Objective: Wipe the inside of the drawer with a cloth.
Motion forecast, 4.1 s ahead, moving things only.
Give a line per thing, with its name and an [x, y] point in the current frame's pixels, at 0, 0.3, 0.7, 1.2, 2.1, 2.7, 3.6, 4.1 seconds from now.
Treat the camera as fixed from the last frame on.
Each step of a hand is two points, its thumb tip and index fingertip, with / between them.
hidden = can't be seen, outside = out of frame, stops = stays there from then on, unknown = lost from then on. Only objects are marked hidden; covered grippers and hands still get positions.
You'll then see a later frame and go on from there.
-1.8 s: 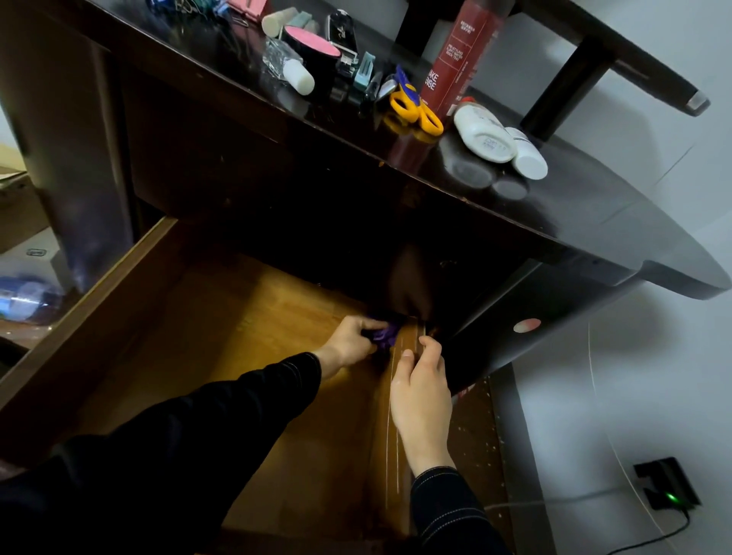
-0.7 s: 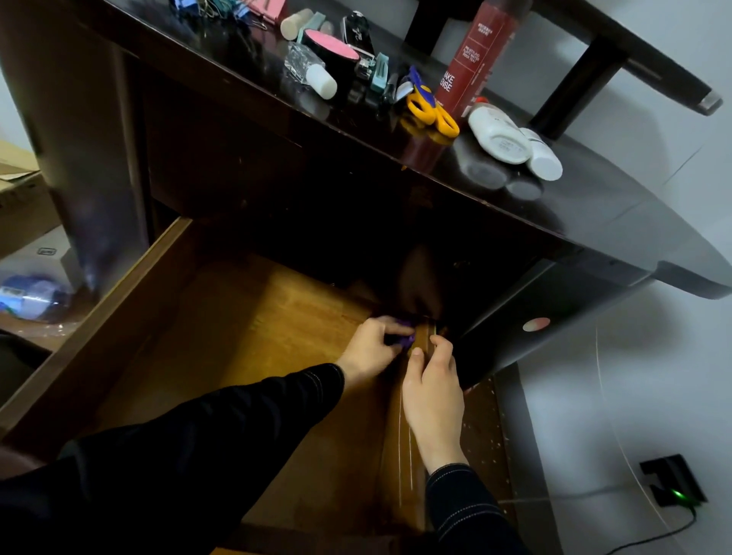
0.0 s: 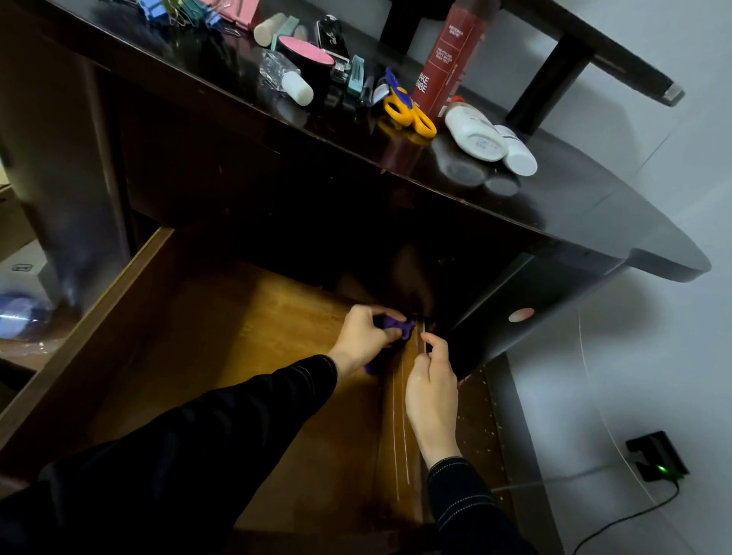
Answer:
purple cloth: [395, 330] [392, 335] [397, 335] [410, 332] [399, 335] [416, 331] [395, 346] [383, 357]
left hand: [396, 334]/[403, 323] [389, 348]/[398, 339] [394, 344]/[403, 336] [408, 336]/[419, 328] [400, 349]/[407, 344] [410, 343]/[419, 336] [391, 371]/[402, 366] [382, 384]/[395, 379]
right hand: [424, 353]/[423, 330] [423, 355]/[422, 331] [434, 359]/[429, 343] [431, 360]/[423, 347] stops

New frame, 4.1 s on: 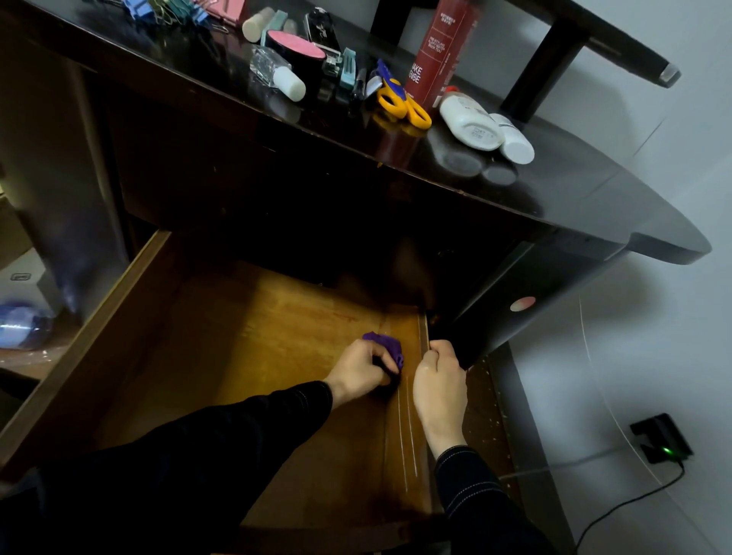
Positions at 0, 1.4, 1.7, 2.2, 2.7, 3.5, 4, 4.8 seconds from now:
purple cloth: [387, 351] [412, 353] [396, 372] [411, 357] [403, 374] [401, 391] [382, 400] [384, 406]
left hand: [386, 378]/[399, 373] [404, 376]/[416, 370] [391, 398]/[407, 397] [400, 390]/[416, 387] [390, 397]/[408, 393] [389, 418]/[406, 420] [375, 431]/[393, 435] [372, 434]/[391, 438]
right hand: [434, 351]/[425, 344] [433, 364]/[420, 361] [433, 363]/[420, 362] stops

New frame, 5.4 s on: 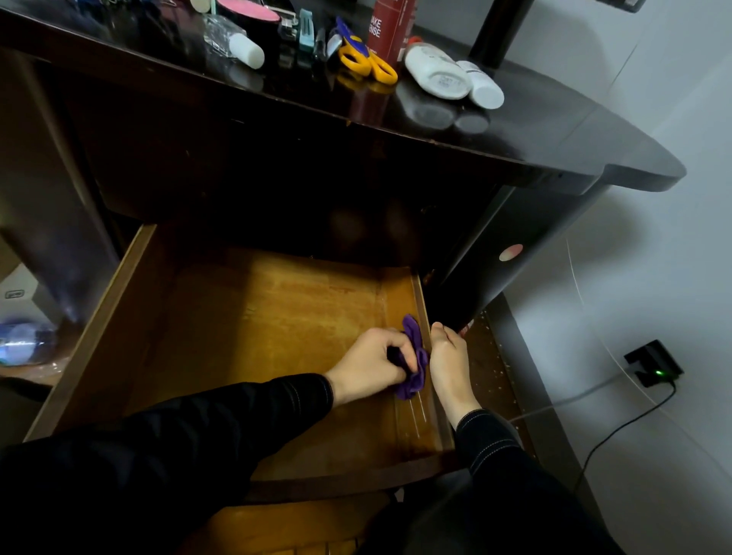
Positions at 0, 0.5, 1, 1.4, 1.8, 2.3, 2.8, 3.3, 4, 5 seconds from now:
purple cloth: [412, 358] [402, 374] [393, 388] [393, 389] [397, 390] [410, 408] [416, 418] [418, 416] [390, 403] [379, 396]
left hand: [398, 375]/[414, 371] [390, 397]/[406, 398] [386, 416]/[399, 418] [390, 420]/[404, 422] [396, 421]/[408, 422] [409, 430]/[419, 432] [416, 428]/[427, 429] [420, 424]/[430, 420] [372, 444]/[396, 456] [373, 448]/[392, 462]

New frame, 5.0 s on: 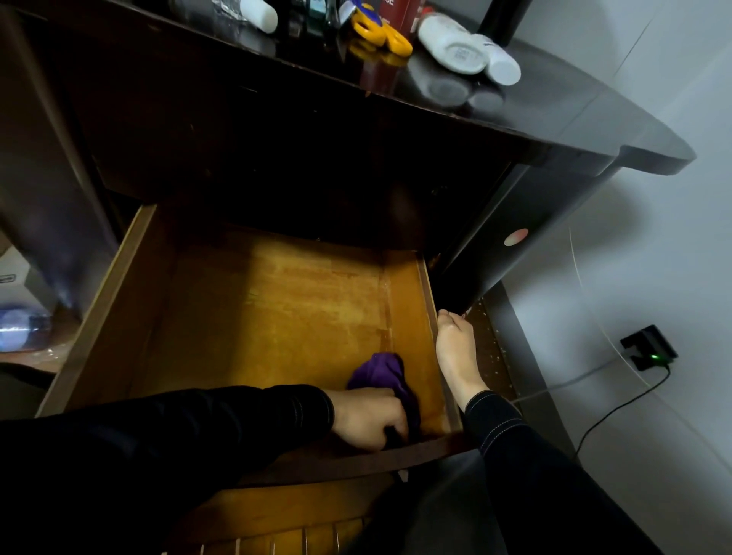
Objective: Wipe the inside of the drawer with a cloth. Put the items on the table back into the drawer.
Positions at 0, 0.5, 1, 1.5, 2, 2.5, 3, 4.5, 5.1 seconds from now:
purple cloth: [385, 381] [431, 409] [394, 385] [389, 320] [463, 194] [641, 29] [546, 71] [548, 79] [548, 79]
tall dark red bottle: [399, 11] [399, 11] [399, 11] [399, 11] [399, 11] [399, 11] [399, 11] outside [320, 82]
white lotion bottle with red cap: [451, 44] [451, 44] [451, 44] [451, 44] [451, 44] [451, 44] [451, 44] outside [427, 89]
left hand: [381, 432]/[399, 445] [431, 411]/[445, 428] [395, 400]/[392, 380] [386, 333]/[389, 316] [490, 223]/[520, 169] [452, 77]/[447, 72] [454, 61]/[442, 63] outside outside
right hand: [443, 311]/[431, 310] [442, 317]/[432, 322] [443, 313]/[427, 315] [440, 306]/[442, 291] [480, 178]/[473, 159] outside/[715, 3] [562, 90]/[593, 35] [500, 11]/[519, 3] [416, 89]/[402, 76]

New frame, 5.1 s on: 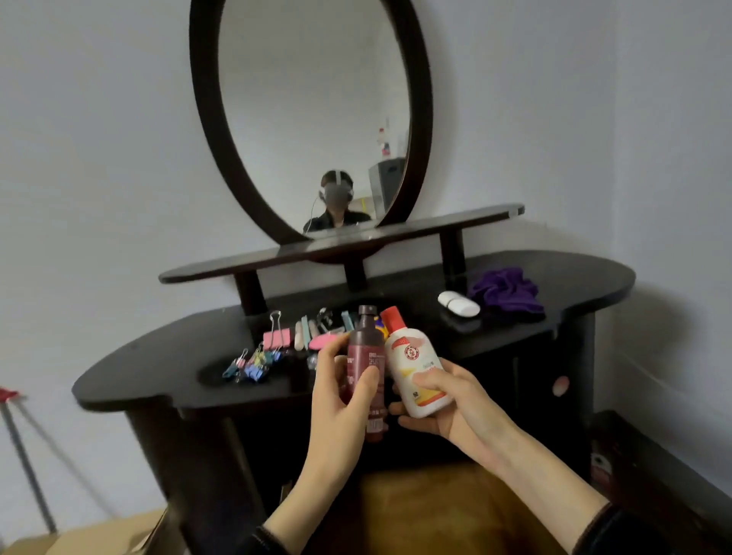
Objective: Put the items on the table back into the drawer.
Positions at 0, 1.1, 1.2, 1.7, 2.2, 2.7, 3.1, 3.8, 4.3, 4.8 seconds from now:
tall dark red bottle: [366, 366] outside outside outside outside outside outside hidden hidden hidden
white lotion bottle with red cap: [414, 366] outside outside outside outside outside outside outside stops
left hand: [374, 368]/[356, 336] outside/[341, 537] outside/[339, 523] outside outside outside outside outside [390, 460]/[391, 448] [397, 380]/[390, 362]
right hand: [406, 378]/[401, 364] outside/[401, 554] outside outside outside outside outside outside [449, 324]/[442, 317] [456, 316]/[466, 280]

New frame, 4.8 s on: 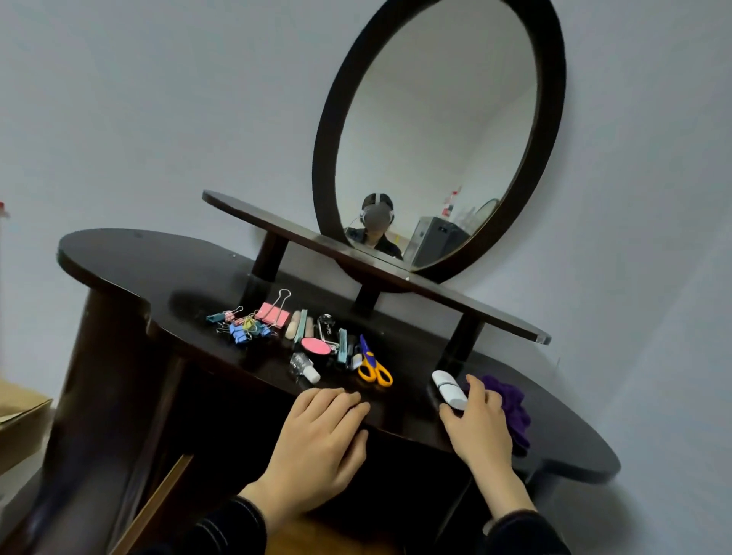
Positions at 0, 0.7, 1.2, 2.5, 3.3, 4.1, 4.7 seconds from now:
small white oval bottle: [450, 389] [445, 394] [328, 518] outside outside outside hidden
left hand: [364, 431]/[365, 409] [359, 436]/[367, 414] [161, 531]/[180, 512] [149, 542]/[146, 515] [149, 541]/[146, 513] [150, 540]/[146, 513] [227, 497]/[221, 493]
right hand: [443, 402]/[470, 376] [445, 403]/[448, 377] [331, 533]/[338, 499] outside outside outside [320, 448]/[311, 451]

